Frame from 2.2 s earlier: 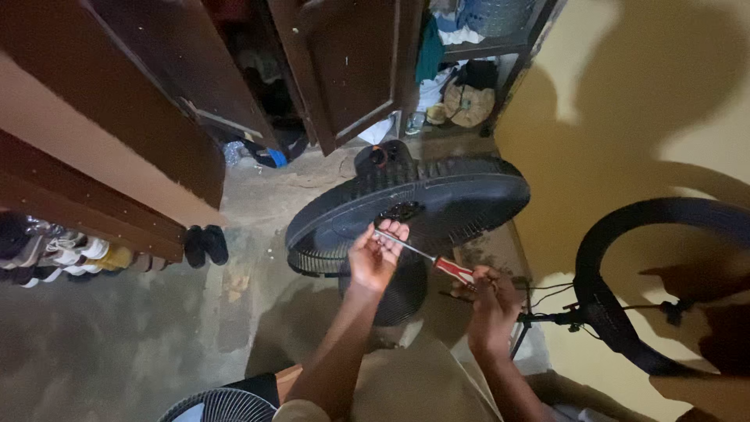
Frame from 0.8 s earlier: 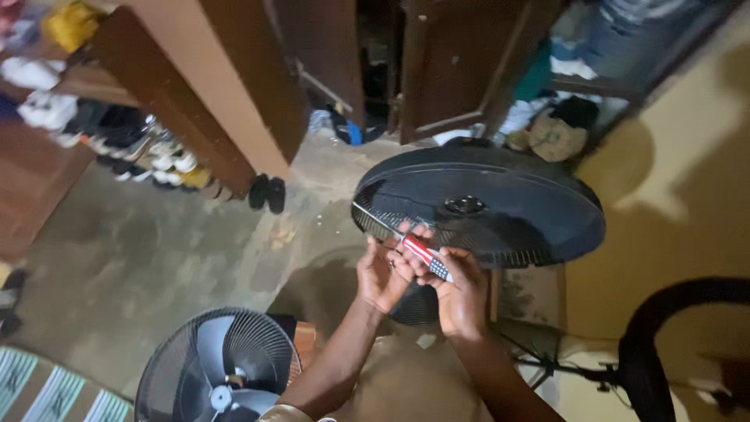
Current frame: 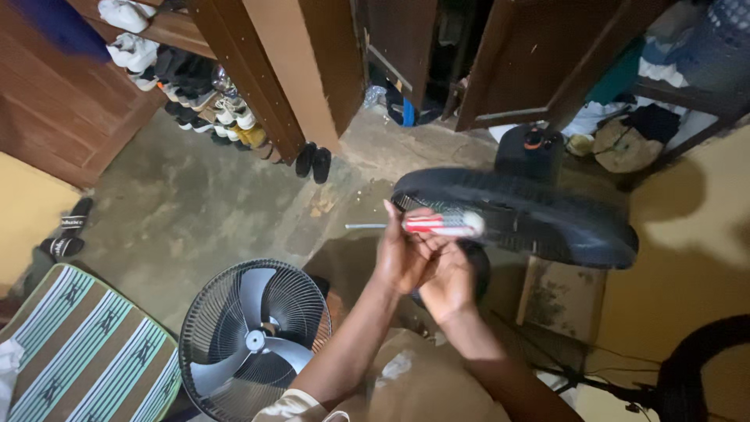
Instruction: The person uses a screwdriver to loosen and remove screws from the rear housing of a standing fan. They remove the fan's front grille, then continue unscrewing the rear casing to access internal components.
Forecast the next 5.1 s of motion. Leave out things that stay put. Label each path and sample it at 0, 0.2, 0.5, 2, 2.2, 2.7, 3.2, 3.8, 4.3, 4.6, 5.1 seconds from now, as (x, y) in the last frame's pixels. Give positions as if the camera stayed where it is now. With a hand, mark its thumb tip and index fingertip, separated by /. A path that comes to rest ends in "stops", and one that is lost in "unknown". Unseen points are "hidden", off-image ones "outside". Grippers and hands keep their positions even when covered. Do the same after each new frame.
screwdriver with stars-and-stripes handle: (416, 224) (423, 241) (425, 246) (302, 337) (269, 388) outside outside outside outside outside (315, 341)
left hand: (384, 207)/(427, 214) (398, 209)/(440, 230) (404, 219)/(452, 241) (269, 314)/(289, 314) (241, 373)/(254, 359) outside outside outside outside outside (318, 325)/(316, 316)
right hand: (451, 239)/(437, 231) (462, 239)/(439, 229) (463, 242)/(448, 234) (336, 309)/(333, 301) (281, 350)/(275, 341) outside outside outside outside outside (315, 318)/(312, 316)

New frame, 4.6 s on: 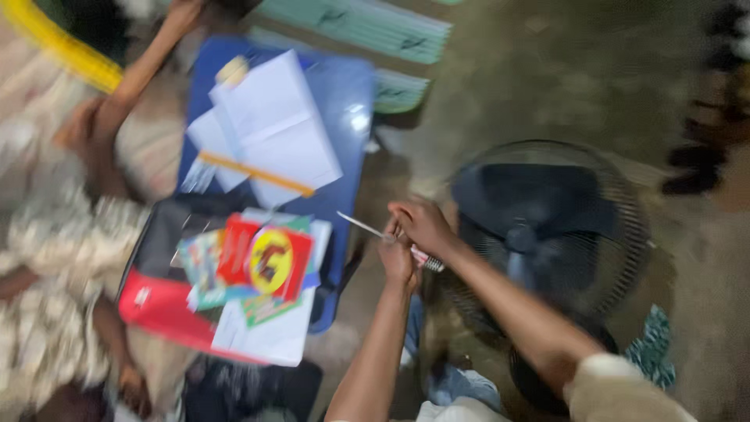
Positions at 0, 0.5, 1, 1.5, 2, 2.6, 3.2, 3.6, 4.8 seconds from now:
screwdriver with stars-and-stripes handle: (401, 245) (571, 348) (675, 383) outside outside outside (609, 210) (444, 188) (539, 245)
black rear fan grille: outside outside outside outside outside outside (705, 338) (562, 232) (546, 202)
left hand: (411, 231)/(406, 215) (593, 348)/(603, 342) (707, 395)/(695, 398) outside outside outside (639, 219)/(607, 217) (462, 188)/(440, 196) (552, 226)/(564, 233)
right hand: (400, 214)/(395, 208) (597, 339)/(593, 331) outside outside outside outside outside (663, 288)/(680, 273) (655, 334)/(641, 325)

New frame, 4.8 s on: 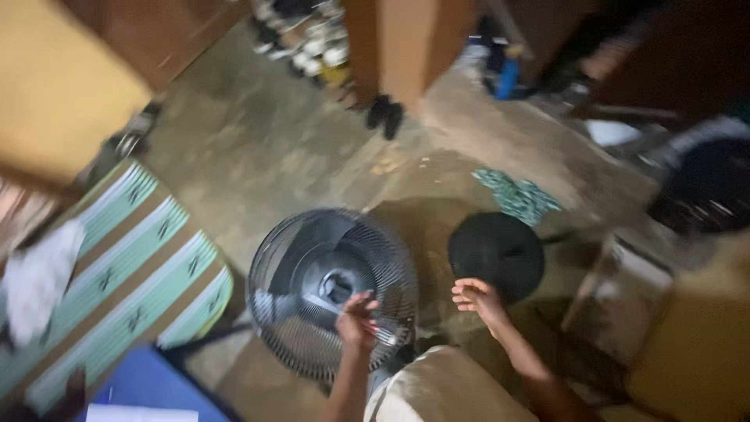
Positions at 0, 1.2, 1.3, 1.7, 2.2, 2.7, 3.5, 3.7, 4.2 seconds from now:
screwdriver with stars-and-stripes handle: (355, 321) (611, 281) (601, 278) (594, 271) (582, 267) (584, 264) (575, 263) stops
left hand: (348, 301)/(359, 294) (634, 268)/(645, 272) (623, 268)/(632, 273) (615, 264)/(624, 269) (600, 260)/(605, 263) (601, 255)/(609, 254) (595, 252)/(602, 251) (593, 247)/(603, 249) (598, 257)/(605, 255)
right hand: (462, 286)/(458, 282) (649, 268)/(624, 269) (644, 267)/(626, 272) (677, 277)/(655, 282) (671, 270)/(651, 276) (638, 257)/(623, 262) (641, 259)/(630, 264) (652, 266)/(637, 264) (649, 266)/(636, 268)

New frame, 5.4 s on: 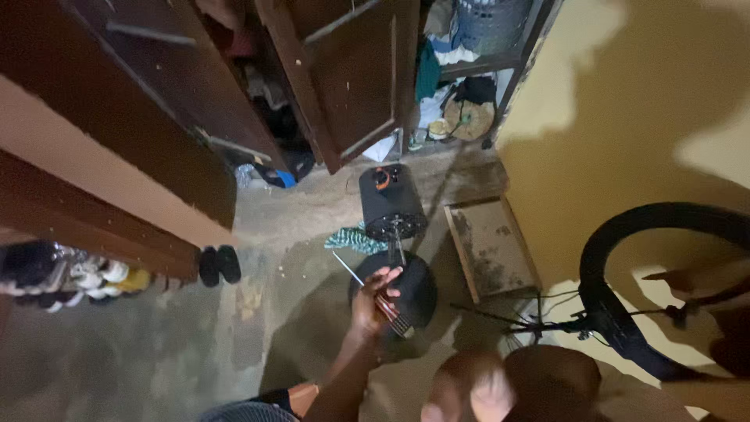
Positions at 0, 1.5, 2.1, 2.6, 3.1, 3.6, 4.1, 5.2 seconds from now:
screwdriver with stars-and-stripes handle: (375, 297) (383, 298) (387, 295) (385, 293) (377, 281) (372, 265) (370, 259) (398, 282)
left hand: (380, 277)/(384, 271) (384, 282)/(394, 271) (389, 279)/(399, 266) (392, 276)/(399, 265) (381, 257)/(389, 248) (377, 242)/(385, 241) (379, 238)/(380, 241) (355, 249)/(378, 242)
right hand: (436, 261)/(427, 255) (411, 258)/(407, 258) (412, 255)/(403, 269) (408, 254)/(403, 265) (404, 258)/(400, 259) (400, 264)/(399, 264) (400, 260)/(401, 267) (412, 302)/(410, 303)

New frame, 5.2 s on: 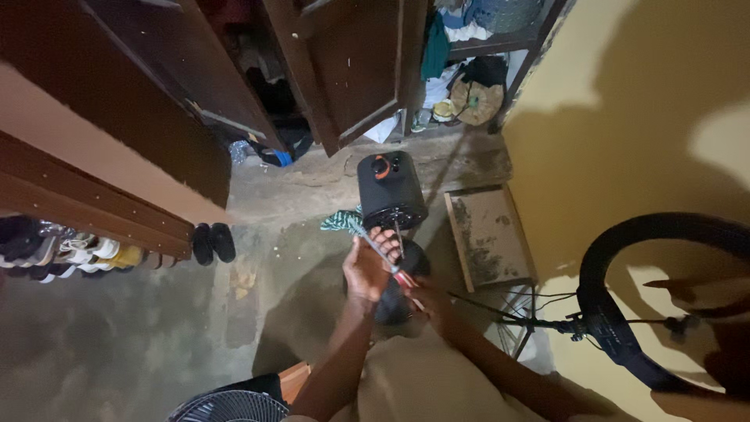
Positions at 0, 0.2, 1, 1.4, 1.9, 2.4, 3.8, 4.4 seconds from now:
screwdriver with stars-and-stripes handle: (395, 271) (410, 271) (430, 267) (424, 275) (432, 276) (434, 285) (434, 281) (426, 278)
left hand: (353, 237)/(377, 231) (376, 236)/(384, 232) (378, 225)/(377, 227) (375, 225)/(379, 228) (392, 235)/(399, 238) (407, 234)/(411, 235) (403, 232)/(408, 238) (405, 235)/(408, 241)
right hand: (408, 291)/(407, 292) (422, 295)/(417, 294) (439, 294)/(437, 293) (432, 298)/(434, 305) (441, 302)/(442, 308) (442, 311)/(441, 317) (445, 302)/(437, 306) (436, 312)/(431, 299)

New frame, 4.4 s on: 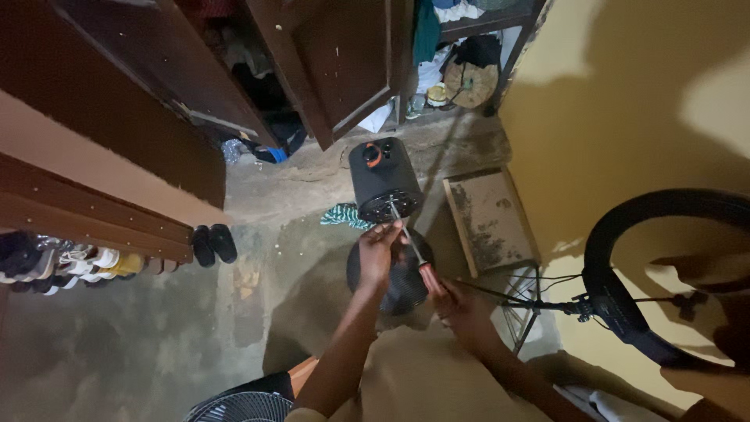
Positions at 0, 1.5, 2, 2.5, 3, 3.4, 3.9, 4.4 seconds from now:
screwdriver with stars-and-stripes handle: (422, 264) (405, 258) (405, 261) (405, 256) (405, 258) (413, 254) (410, 255) (419, 257)
left hand: (398, 222)/(402, 228) (388, 219)/(387, 205) (392, 209)/(395, 202) (384, 202)/(392, 196) stops
right hand: (433, 297)/(428, 284) (413, 314)/(416, 264) (408, 316)/(412, 277) (414, 308)/(406, 279) (428, 300)/(407, 284) (412, 298)/(412, 285) (426, 291)/(413, 273) (427, 297)/(427, 282)

